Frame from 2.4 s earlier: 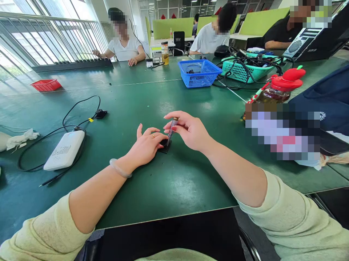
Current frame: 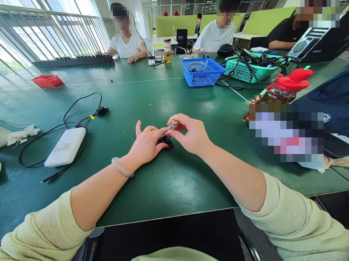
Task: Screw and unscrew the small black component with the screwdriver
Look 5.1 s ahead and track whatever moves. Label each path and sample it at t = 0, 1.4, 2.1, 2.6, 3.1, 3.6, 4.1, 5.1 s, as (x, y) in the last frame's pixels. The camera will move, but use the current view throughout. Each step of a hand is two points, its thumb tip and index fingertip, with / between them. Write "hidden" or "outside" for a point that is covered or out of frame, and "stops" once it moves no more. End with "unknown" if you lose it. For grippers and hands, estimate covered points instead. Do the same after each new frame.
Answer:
clear-handled screwdriver: (172, 128) (178, 130) (176, 126) (177, 127) (185, 122) (179, 126) stops
small black block component: (166, 141) (172, 142) (170, 142) (170, 142) (166, 141) (166, 141) (155, 136) (103, 124)
thin black square frame: hidden hidden hidden hidden (162, 131) (155, 138) (134, 135) (98, 130)
left hand: (166, 143)/(169, 130) (164, 142)/(171, 139) (166, 145)/(170, 134) (166, 146)/(169, 134) (159, 138)/(165, 121) (151, 135)/(154, 131) (157, 138)/(159, 134) (102, 132)/(99, 120)
right hand: (168, 131)/(169, 127) (174, 132)/(173, 131) (171, 128)/(174, 125) (172, 129)/(174, 127) (184, 120)/(186, 115) (174, 122)/(178, 121) (177, 120)/(181, 120) (177, 119)/(181, 119)

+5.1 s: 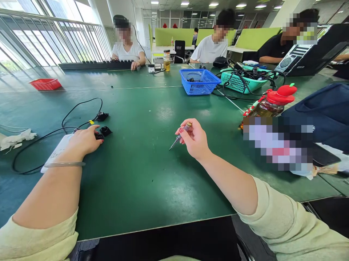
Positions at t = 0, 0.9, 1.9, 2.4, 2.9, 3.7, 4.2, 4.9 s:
thin black square frame: (98, 136) (97, 127) hidden hidden hidden (96, 122) (96, 126) (105, 132)
left hand: (102, 138)/(100, 126) (99, 128)/(100, 123) (108, 125)/(103, 126) (110, 126)/(106, 128) (98, 121)/(95, 127) (94, 125)/(94, 127) (87, 125)/(90, 121) (99, 132)/(101, 132)

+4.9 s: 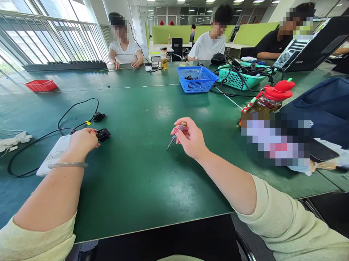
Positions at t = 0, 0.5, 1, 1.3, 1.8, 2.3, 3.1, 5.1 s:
clear-handled screwdriver: (176, 135) (176, 135) (176, 135) (177, 135) (177, 134) (190, 129) (187, 133) (185, 133)
small black block component: (104, 135) (104, 134) (104, 134) (103, 133) (110, 134) (172, 148) stops
thin black square frame: (101, 133) hidden hidden hidden hidden hidden (167, 152) (167, 152)
white power bank: (55, 154) (55, 154) (55, 154) (55, 154) (55, 154) (55, 154) (65, 150) (57, 159)
left hand: (96, 133)/(97, 133) (108, 138)/(103, 127) (106, 135)/(101, 128) (107, 135)/(99, 129) (115, 134)/(110, 130) (172, 152)/(175, 135) (87, 143)/(71, 134) unknown
right hand: (174, 129)/(175, 127) (174, 129)/(175, 127) (173, 129)/(175, 127) (173, 129)/(175, 127) (173, 129)/(175, 127) (186, 124)/(185, 121) (179, 133)/(177, 128) (181, 131)/(180, 127)

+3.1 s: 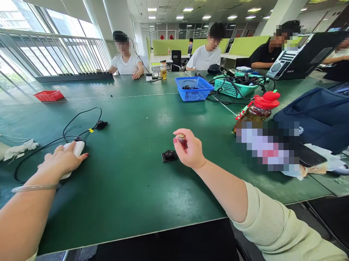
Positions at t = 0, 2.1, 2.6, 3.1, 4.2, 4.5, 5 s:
clear-handled screwdriver: (182, 141) (181, 141) (180, 140) (182, 141) (174, 138) stops
white power bank: (70, 157) (63, 166) stops
black cable: (38, 150) hidden (50, 158) stops
right hand: (175, 140)/(174, 136) (177, 138)/(176, 135) (176, 138)/(175, 134) (179, 136)/(180, 131) (176, 138)/(170, 124) (173, 139)/(169, 126) (176, 139)/(170, 129)

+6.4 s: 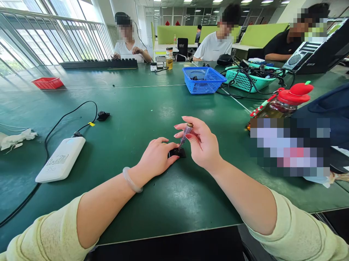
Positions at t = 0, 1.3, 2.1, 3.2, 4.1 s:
clear-handled screwdriver: (185, 135) (188, 132) (194, 131) (194, 129) (194, 127)
thin black square frame: (171, 154) (181, 155) stops
right hand: (189, 131)/(181, 120) (189, 131)/(182, 119) (197, 131)/(193, 117) (197, 123)/(196, 111) (195, 118)/(198, 110)

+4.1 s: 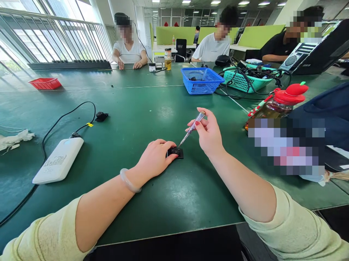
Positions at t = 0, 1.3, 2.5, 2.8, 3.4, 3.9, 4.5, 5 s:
clear-handled screwdriver: (193, 128) (194, 131) (194, 129) (193, 129) (194, 128) (191, 128) (189, 139) (177, 155)
small black block component: (175, 151) (176, 151) (173, 149) (172, 148) (172, 148) (170, 147) stops
thin black square frame: (180, 155) (181, 155) (178, 153) (177, 152) (177, 152) (175, 151) (175, 150) hidden
left hand: (176, 153)/(176, 149) (176, 154)/(176, 149) (173, 152)/(172, 146) (172, 151)/(171, 146) (172, 151)/(172, 146) (170, 148)/(169, 144) (170, 149)/(169, 144) (167, 149)/(169, 145)
right hand: (193, 119)/(196, 110) (196, 120)/(200, 115) (193, 120)/(200, 116) (193, 120)/(200, 117) (193, 119)/(200, 116) (189, 122)/(196, 115) (180, 140)/(187, 137) (169, 161)/(170, 167)

